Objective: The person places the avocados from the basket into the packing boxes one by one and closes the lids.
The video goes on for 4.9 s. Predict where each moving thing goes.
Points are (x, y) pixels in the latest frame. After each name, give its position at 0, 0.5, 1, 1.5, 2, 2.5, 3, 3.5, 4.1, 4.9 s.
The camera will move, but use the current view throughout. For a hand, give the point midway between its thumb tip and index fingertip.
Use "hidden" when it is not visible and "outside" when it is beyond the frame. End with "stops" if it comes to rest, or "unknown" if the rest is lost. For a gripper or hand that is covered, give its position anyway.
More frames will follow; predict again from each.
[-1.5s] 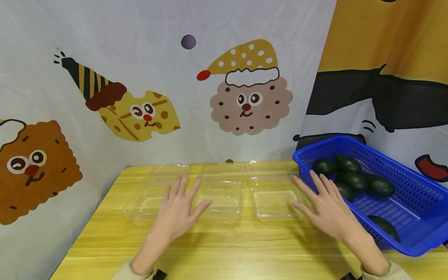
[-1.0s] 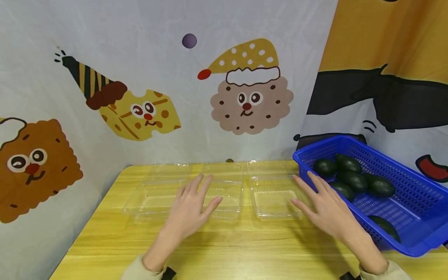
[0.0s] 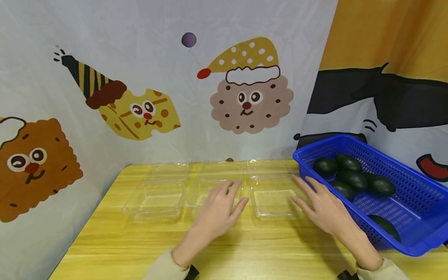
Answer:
clear plastic clamshell box: (274, 191) (274, 191) (274, 191) (274, 191) (274, 190) (276, 192) (278, 193) (279, 195) (280, 198) (283, 211)
left hand: (246, 191) (257, 195) (265, 203) (265, 209) (261, 207) (260, 206) (260, 207) (259, 209) stops
right hand: (294, 188) (296, 189) (296, 192) (298, 194) (301, 195) (306, 196) (308, 199) (312, 207) (312, 207) (315, 216)

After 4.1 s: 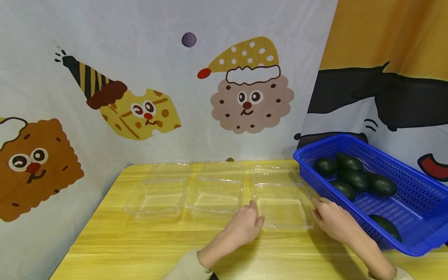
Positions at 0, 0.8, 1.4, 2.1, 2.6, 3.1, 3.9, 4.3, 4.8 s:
clear plastic clamshell box: (281, 198) (283, 211) (284, 216) (284, 222) (282, 227) (278, 229) stops
left hand: (260, 210) (258, 210) (257, 215) (257, 223) (254, 227) (249, 229) stops
right hand: (313, 207) (316, 216) (317, 218) (313, 217) (308, 220) (304, 221) (306, 218) (313, 210) (332, 199)

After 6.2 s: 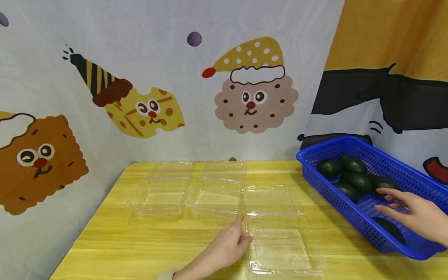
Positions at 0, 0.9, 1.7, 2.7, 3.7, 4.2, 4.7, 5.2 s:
dark green avocado: (389, 231) (389, 231) (389, 229) (382, 213) (368, 204) (349, 209) (327, 219) (309, 230)
right hand: (379, 201) (376, 215) (372, 222) (375, 200) (362, 191) (343, 195) (320, 207) (302, 217)

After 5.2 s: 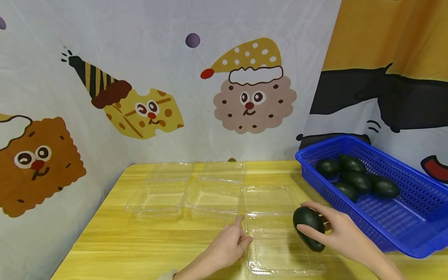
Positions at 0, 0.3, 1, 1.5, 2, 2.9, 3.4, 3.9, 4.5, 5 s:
dark green avocado: (309, 229) (299, 237) (285, 249) (277, 249) (271, 249) (262, 244) stops
right hand: (302, 217) (291, 225) (276, 238) (270, 238) (266, 237) (263, 235) (267, 233) (287, 213) (312, 194) (325, 183)

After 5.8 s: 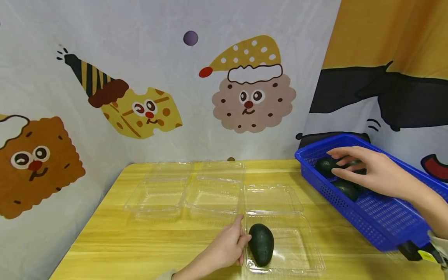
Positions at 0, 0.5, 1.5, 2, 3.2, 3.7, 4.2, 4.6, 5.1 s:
dark green avocado: (346, 190) (346, 190) (346, 190) (344, 187) (341, 177) (346, 168) (352, 158) (353, 157) (346, 160)
right hand: (332, 164) (341, 157) (336, 177) (335, 188) (336, 177) (341, 167) (347, 154) (347, 152) (341, 155)

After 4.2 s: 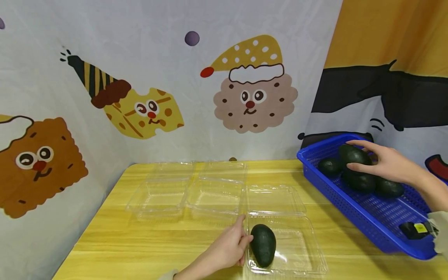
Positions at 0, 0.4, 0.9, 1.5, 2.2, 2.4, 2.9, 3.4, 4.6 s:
dark green avocado: (355, 158) (355, 156) (349, 160) (340, 167) (326, 182) (320, 190) (311, 207) (298, 223) (289, 239)
right hand: (350, 154) (350, 152) (344, 155) (335, 164) (321, 178) (316, 184) (305, 201) (292, 219) (281, 235)

